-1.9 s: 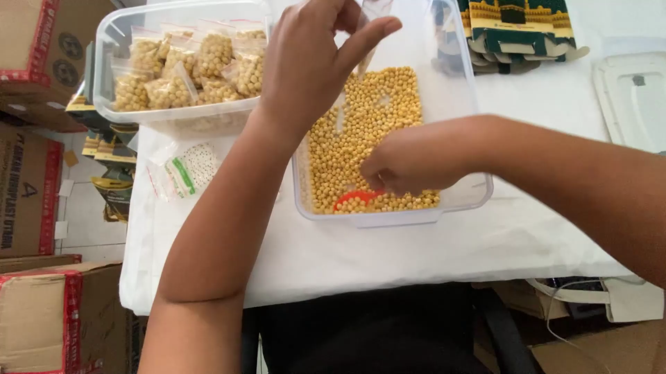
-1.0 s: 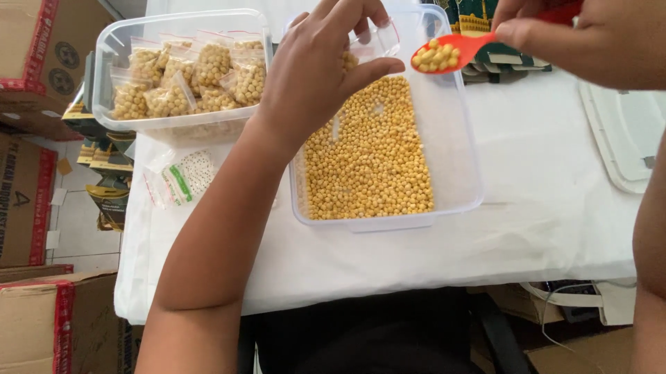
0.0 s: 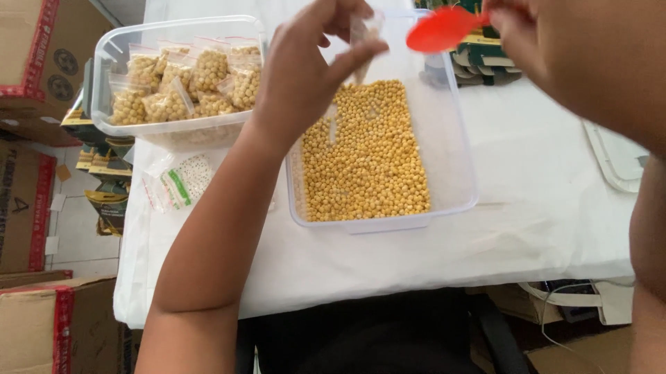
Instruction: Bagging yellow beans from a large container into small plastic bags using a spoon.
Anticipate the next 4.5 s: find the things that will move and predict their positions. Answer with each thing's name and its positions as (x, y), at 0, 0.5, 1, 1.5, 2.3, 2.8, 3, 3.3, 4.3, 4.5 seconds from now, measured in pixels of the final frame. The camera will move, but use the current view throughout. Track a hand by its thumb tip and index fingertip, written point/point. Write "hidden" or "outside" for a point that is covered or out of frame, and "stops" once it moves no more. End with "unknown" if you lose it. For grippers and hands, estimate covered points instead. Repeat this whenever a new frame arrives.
red plastic spoon: (477, 21) (381, 191) (402, 128) (464, 32) (471, 33) (464, 40) (462, 42) (458, 47) (353, 178) (353, 178)
small clear zip bag: (363, 47) (349, 43) (347, 35) (371, 62) (372, 57) (371, 66) (371, 65) (370, 62) (368, 35) (373, 33)
left hand: (386, 46)/(368, 20) (364, 20)/(335, 41) (381, 41)/(355, 24) (403, 93)/(371, 47) (400, 76)/(368, 45) (403, 91)/(373, 49) (403, 93)/(372, 50) (398, 71)/(361, 48) (359, 21)/(353, 13) (359, 18)/(350, 25)
right hand: (490, 23)/(495, 49) (396, 174)/(400, 192) (413, 120)/(420, 132) (477, 28)/(493, 37) (494, 17)/(509, 36) unknown

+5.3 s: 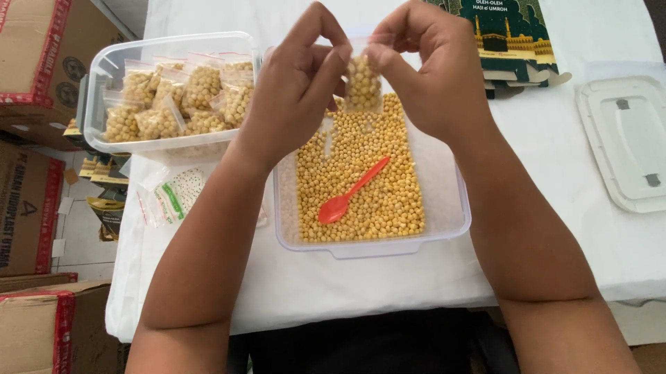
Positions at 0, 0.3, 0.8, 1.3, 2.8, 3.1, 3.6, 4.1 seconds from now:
small clear zip bag: (363, 77) (369, 88) (342, 63) (215, 81) (223, 92) stops
small clear zip bag: hidden hidden hidden hidden (207, 169) (314, 109) (380, 77) (374, 77)
left hand: (348, 49)/(341, 57) (359, 61)/(346, 68) (312, 31)/(316, 39) (189, 34)/(144, 38) (192, 179)/(204, 177) (304, 80)/(307, 97) (379, 54)/(346, 82) (367, 58)/(356, 83)
right hand: (372, 48)/(380, 54) (368, 54)/(372, 59) (386, 46)/(390, 54) (373, 70)/(376, 76) (361, 68)/(383, 72) (365, 104)/(366, 94) (372, 69)/(394, 89) (367, 71)/(388, 85)

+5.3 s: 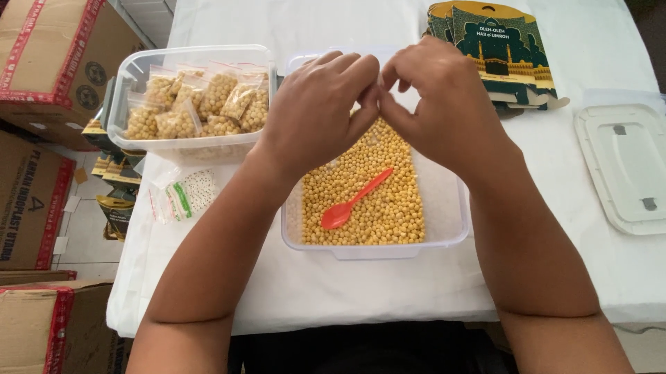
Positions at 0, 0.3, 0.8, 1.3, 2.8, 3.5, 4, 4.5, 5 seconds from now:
red plastic spoon: (353, 202) (353, 202) (353, 202) (353, 202) (374, 171) (459, 64) (447, 68) (361, 180) (365, 209)
small clear zip bag: (379, 93) (395, 75) (394, 84) (360, 58) (351, 67) (370, 95) (366, 104) (356, 59) (359, 59)
left hand: (375, 88)/(363, 96) (388, 105)/(393, 45) (400, 106)/(398, 68) (375, 72)/(362, 49) (370, 77)/(355, 50) (391, 109)/(378, 79) (390, 113)/(379, 82) (369, 68)/(352, 46) (369, 68)/(346, 54)
right hand: (382, 87)/(389, 97) (398, 75)/(401, 92) (373, 77)/(409, 96) (378, 151)/(385, 168) (391, 159)/(401, 171) (489, 51)/(492, 48) (471, 57)/(481, 71) (389, 175)/(379, 180) (389, 194)/(389, 209)

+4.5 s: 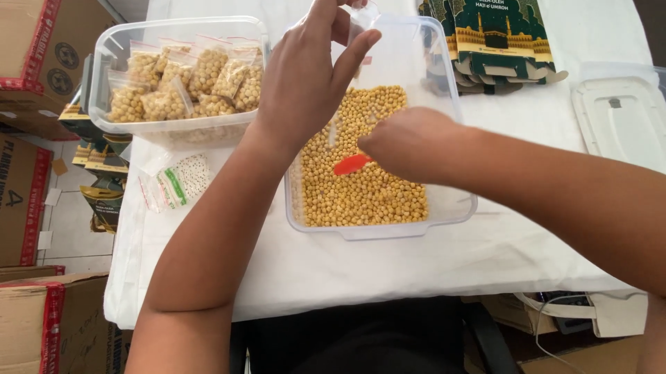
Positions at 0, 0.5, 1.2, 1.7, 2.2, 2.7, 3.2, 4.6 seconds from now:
red plastic spoon: (362, 159) (369, 189) hidden hidden hidden (465, 21) (359, 208) (459, 36)
small clear zip bag: (360, 26) (363, 25) (373, 48) (381, 55) (378, 64) (356, 26) (347, 29) (378, 65)
left hand: (375, 35)/(355, 12) (374, 36)/(348, 21) (396, 62)/(378, 28) (408, 67)/(387, 35) (410, 73)/(387, 41) (375, 31)/(355, 14) (368, 32)/(339, 26) (406, 77)/(381, 44)
right hand: (392, 153)/(381, 159) (394, 172)/(394, 188) unknown

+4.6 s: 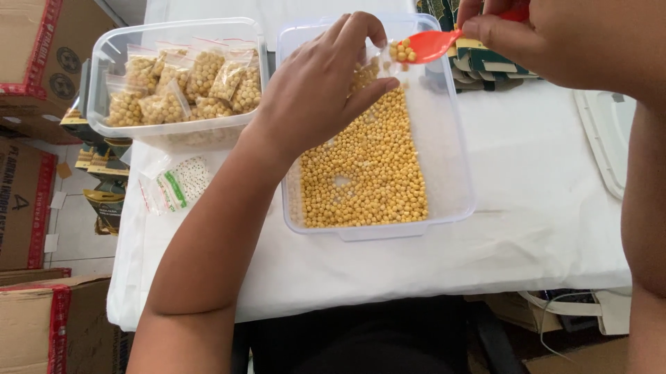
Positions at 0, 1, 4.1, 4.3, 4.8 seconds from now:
red plastic spoon: (454, 36) (414, 57) hidden hidden (409, 157)
small clear zip bag: (373, 69) (372, 76) (375, 64) (374, 68) (365, 57)
right hand: (467, 27)/(470, 35) (494, 14)/(498, 60) unknown

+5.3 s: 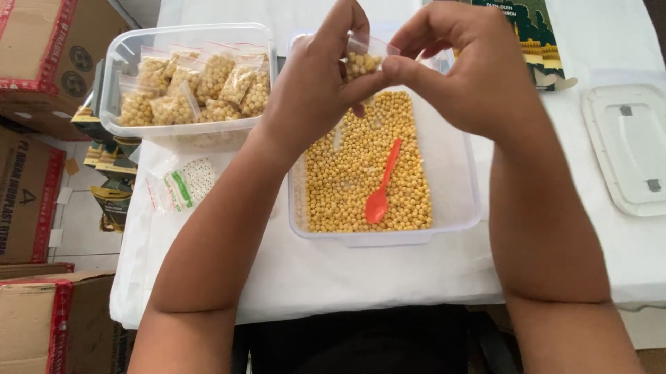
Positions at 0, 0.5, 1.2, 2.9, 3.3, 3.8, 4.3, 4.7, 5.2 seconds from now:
small clear zip bag: (364, 60) (372, 54) (387, 63) hidden hidden hidden hidden hidden hidden
small clear zip bag: hidden hidden hidden hidden hidden (238, 208) (219, 191) (376, 84) (371, 86)
left hand: (405, 68)/(359, 50) (366, 27)/(360, 33) (378, 42)/(370, 42) (185, 58)/(145, 50) (268, 144)/(242, 77) (235, 220)/(237, 223) (220, 182)/(221, 185) (351, 96)/(360, 80) (361, 70)/(384, 29)
right hand: (381, 62)/(394, 54) (397, 29)/(403, 34) (402, 36)/(405, 40) (397, 41)/(401, 43) (396, 33)/(401, 38) (392, 40)/(406, 37) (385, 43)/(406, 54) (381, 97)/(390, 59) (394, 80)/(385, 88)

